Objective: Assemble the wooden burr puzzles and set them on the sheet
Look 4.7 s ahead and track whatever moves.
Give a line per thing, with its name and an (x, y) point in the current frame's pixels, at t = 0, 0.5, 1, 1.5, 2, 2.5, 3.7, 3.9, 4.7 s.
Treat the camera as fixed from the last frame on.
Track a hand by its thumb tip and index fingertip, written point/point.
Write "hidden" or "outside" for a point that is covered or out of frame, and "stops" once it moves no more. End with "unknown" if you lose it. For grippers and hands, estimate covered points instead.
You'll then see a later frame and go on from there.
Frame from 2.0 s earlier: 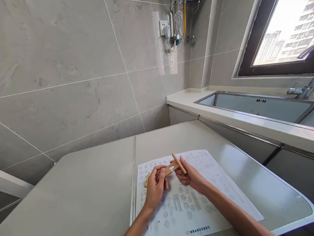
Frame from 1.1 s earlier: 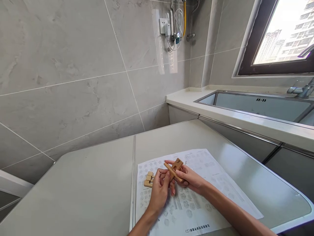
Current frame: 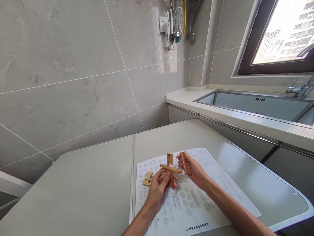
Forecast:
dark wooden slotted puzzle piece: (170, 165) (166, 162) (164, 163) (166, 163) (169, 168) (172, 170) (200, 148) (201, 148) (202, 149)
dark wooden slotted puzzle piece: (171, 168) (167, 166) (164, 166) (165, 167) (174, 173) (176, 174) (202, 148) stops
dark wooden notched puzzle piece: (186, 163) (180, 156) (174, 167) (170, 168) (169, 176) (171, 178) hidden hidden (201, 150)
left hand: (172, 172)/(174, 174) (169, 170)/(171, 170) (168, 170)/(170, 169) (170, 171)/(173, 170) (177, 179)/(183, 178) (180, 181)/(185, 185) (182, 183)/(184, 188) (183, 183)/(185, 189) (170, 177)/(170, 182)
right hand: (184, 151)/(178, 159) (184, 152)/(183, 158) (179, 159)/(180, 168) (175, 163)/(176, 169) (174, 170)/(175, 173) (177, 166)/(178, 173) (193, 148)/(196, 150) (195, 147)/(197, 150) (190, 149)/(193, 154)

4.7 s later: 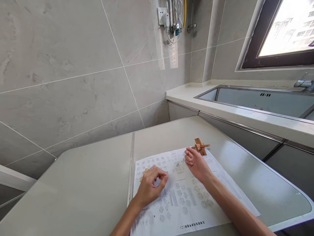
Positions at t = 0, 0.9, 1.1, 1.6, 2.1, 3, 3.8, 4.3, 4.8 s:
light wooden notched block: (142, 183) (142, 183) (142, 183) (158, 191) (146, 169) (160, 178) (163, 181) stops
light wooden notched block: (145, 174) (145, 174) (145, 174) (160, 177) (161, 168) (158, 173) (159, 177) stops
left hand: (166, 176)/(167, 181) (157, 168)/(159, 173) (158, 172)/(156, 177) (163, 197)/(155, 187) (151, 169)/(150, 168) (159, 172)/(159, 169) (164, 185)/(167, 171) (165, 176)/(166, 168) (174, 190)/(168, 168)
right hand: (187, 147)/(191, 152) (170, 165)/(172, 168) (168, 172)/(167, 172) (168, 176)/(164, 174) (167, 167)/(166, 165) (169, 170)/(165, 171) (167, 170)/(168, 171) stops

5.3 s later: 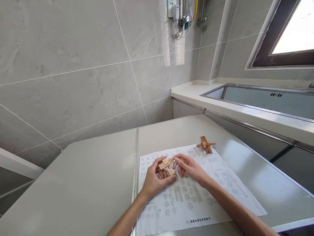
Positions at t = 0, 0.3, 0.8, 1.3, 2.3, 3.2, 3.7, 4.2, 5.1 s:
light wooden notched block: (168, 168) (158, 159) (162, 162) (166, 167) (168, 169) (172, 173) (183, 148) (194, 146) (195, 144)
light wooden notched block: (166, 164) (156, 156) (159, 159) (164, 162) (164, 165) (168, 172) (185, 146) (196, 144) (197, 143)
light wooden notched block: (168, 174) (168, 174) (173, 167) (173, 163) (170, 164) (173, 171) (186, 151) (195, 149) (198, 146)
left hand: (175, 177)/(167, 158) (164, 162)/(157, 151) (169, 167)/(161, 154) (174, 173)/(167, 158) (175, 176)/(168, 158) (175, 183)/(174, 161) (168, 165)/(166, 157) (169, 165)/(169, 165) (169, 163)/(170, 167)
right hand: (175, 158)/(173, 162) (170, 173)/(172, 169) (172, 168)/(169, 167) (173, 166)/(172, 164) (174, 161)/(170, 160) (175, 167)/(183, 176) (185, 148)/(187, 156) (194, 143)/(195, 150) (175, 160)/(178, 165)

